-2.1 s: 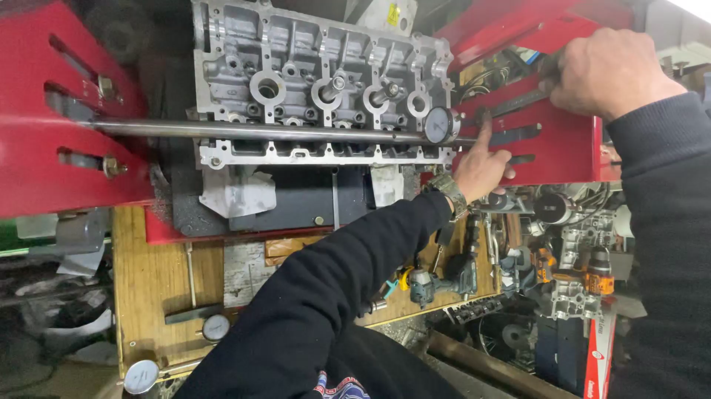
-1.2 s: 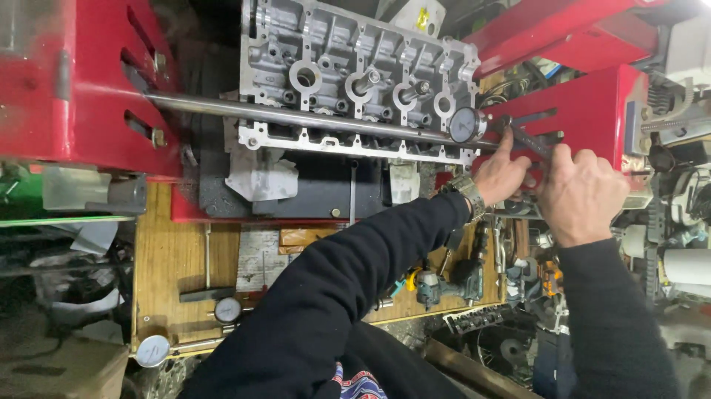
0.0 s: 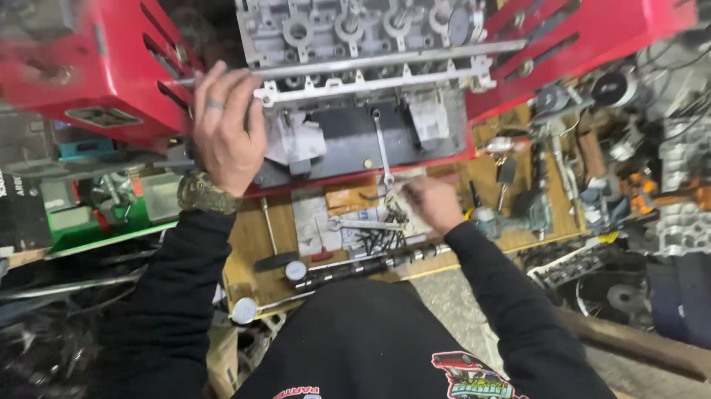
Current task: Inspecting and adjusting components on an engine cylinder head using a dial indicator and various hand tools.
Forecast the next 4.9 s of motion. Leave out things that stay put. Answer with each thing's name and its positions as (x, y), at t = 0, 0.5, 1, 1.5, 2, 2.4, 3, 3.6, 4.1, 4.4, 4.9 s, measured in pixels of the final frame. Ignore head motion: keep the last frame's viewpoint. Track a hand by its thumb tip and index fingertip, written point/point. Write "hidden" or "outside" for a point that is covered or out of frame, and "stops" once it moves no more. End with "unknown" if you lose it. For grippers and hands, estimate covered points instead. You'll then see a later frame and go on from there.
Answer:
dial indicator with round gauge face: (460, 27) (473, 5) outside outside (483, 18) (478, 34) (479, 26) outside outside stops
left hand: (260, 95)/(261, 79) (368, 44)/(361, 16) (369, 29)/(366, 5) (364, 34)/(360, 38) (364, 36)/(361, 34) (363, 35)/(360, 30) (364, 37)/(363, 19) (364, 30)/(361, 16) (362, 27)/(356, 25) (362, 29)/(357, 24) (363, 29)/(362, 9)
right hand: (407, 197)/(411, 193) (483, 29)/(490, 10) (492, 16)/outside (488, 16)/outside (481, 41)/outside (471, 54)/outside (480, 49)/outside (479, 5)/outside outside outside outside

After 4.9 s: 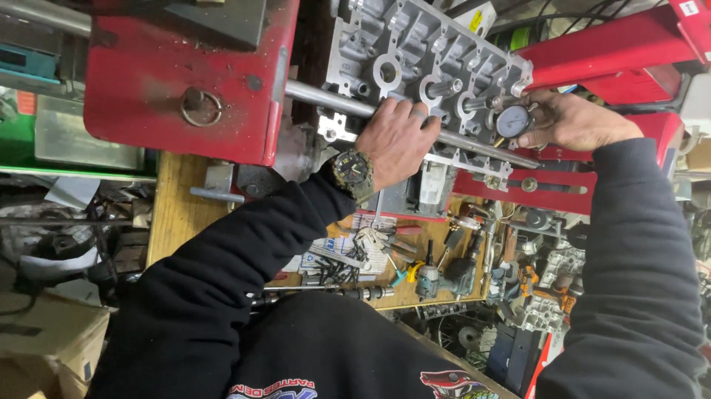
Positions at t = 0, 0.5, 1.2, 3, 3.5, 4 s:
dial indicator with round gauge face: (513, 122) (519, 149) (506, 175) hidden hidden hidden
right hand: (528, 145)/(521, 108) (519, 173)/(537, 133) (495, 188)/(533, 169) (303, 296)/(312, 290) (254, 297)/(261, 293) (278, 297)/(286, 281)

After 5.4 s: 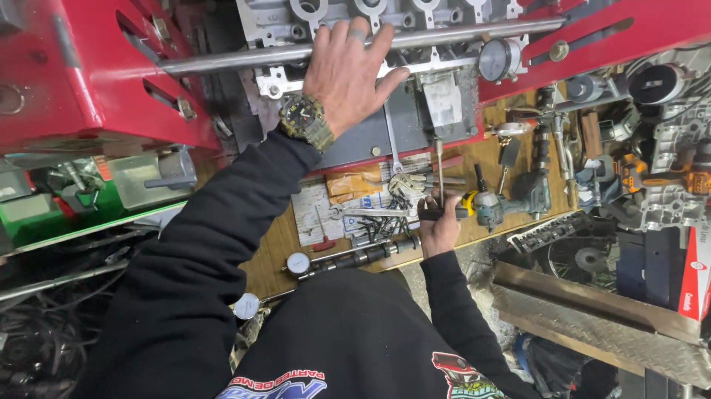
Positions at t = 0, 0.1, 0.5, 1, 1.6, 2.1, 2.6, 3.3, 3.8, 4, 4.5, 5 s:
right hand: (459, 195)/(449, 194) (460, 195)/(450, 192) (471, 188)/(451, 185) (456, 182)/(448, 184) (480, 182)/(445, 185) (452, 205)/(448, 187) (433, 214)/(458, 188) (451, 204)/(446, 202) (463, 198)/(451, 199) (462, 196)/(453, 198) (463, 193)/(444, 198) (476, 190)/(446, 199)

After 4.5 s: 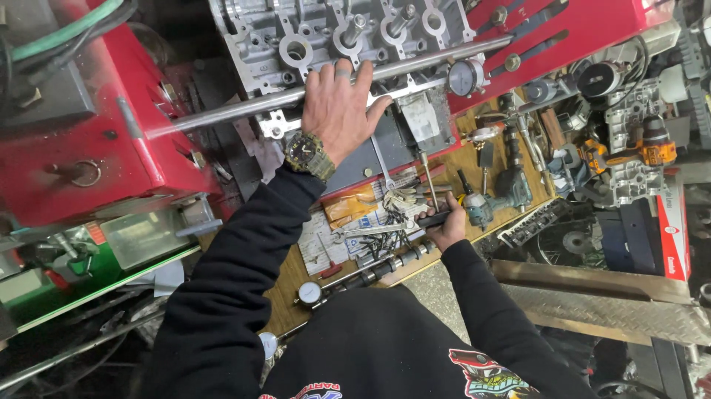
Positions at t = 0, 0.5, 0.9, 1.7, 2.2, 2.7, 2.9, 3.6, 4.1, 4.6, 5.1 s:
dial indicator with round gauge face: (464, 78) (464, 78) (464, 78) (464, 78) (466, 66) (473, 38) (473, 26) (467, 3) outside outside (468, 12)
T-handle socket wrench with black grip: (432, 194) (434, 193) (430, 194) (390, 219) stops
left hand: (388, 94)/(362, 59) (386, 93)/(361, 57) (384, 89)/(359, 56) (358, 74)/(352, 56) (359, 73)/(354, 50) (360, 68)/(356, 52) (357, 66)/(353, 50) (361, 67)/(354, 40) (359, 67)/(354, 39) (360, 66)/(354, 43) (360, 66)/(356, 50)
right hand: (451, 192)/(434, 201) (462, 188)/(437, 200) (459, 195)/(437, 202) (457, 160)/(460, 145) (467, 86)/(474, 43) (471, 62)/(472, 10) (467, 56)/outside (471, 25)/outside (475, 4)/outside (468, 7)/outside (492, 21)/outside

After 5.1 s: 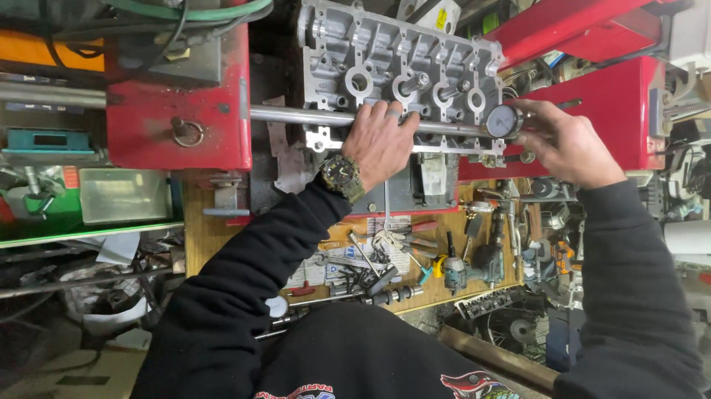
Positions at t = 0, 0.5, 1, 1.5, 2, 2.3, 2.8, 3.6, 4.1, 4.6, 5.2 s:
dial indicator with round gauge face: (502, 121) (502, 125) (505, 123) (506, 120) (495, 118) (486, 124) (448, 129) (350, 124) (327, 116) (317, 127) hidden
left hand: (406, 131)/(407, 116) (406, 133)/(407, 116) (423, 142)/(426, 119) (475, 140)/(470, 136) (464, 134)/(459, 136) (397, 161)/(407, 151) (298, 140)/(292, 138) (305, 155)/(304, 151) (325, 145)/(329, 147) (324, 138)/(327, 140) (324, 131)/(327, 133)
right hand: (526, 142)/(516, 102) (532, 126)/(530, 119) (533, 124)/(533, 113) (532, 121)/(533, 110) (521, 119)/(520, 108) (510, 124)/(512, 112) (477, 128)/(474, 114) (377, 116)/(372, 106) (353, 108)/(350, 99) (340, 119)/(338, 108) (323, 114)/(317, 105)

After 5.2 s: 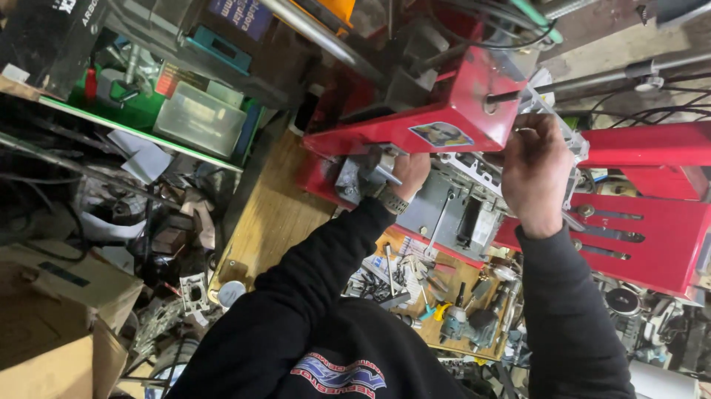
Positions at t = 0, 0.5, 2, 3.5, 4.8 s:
dial indicator with round gauge face: hidden hidden hidden (452, 163) (519, 148)
left hand: (424, 148)/(424, 151) (424, 151)/(426, 145) (426, 160)/(426, 161) (420, 146)/(413, 148) (421, 134)/(427, 105)
right hand: (511, 132)/(512, 123) (498, 130)/(503, 118) (519, 148)/(508, 122) (435, 163)/(479, 151) (533, 156)/(535, 149)

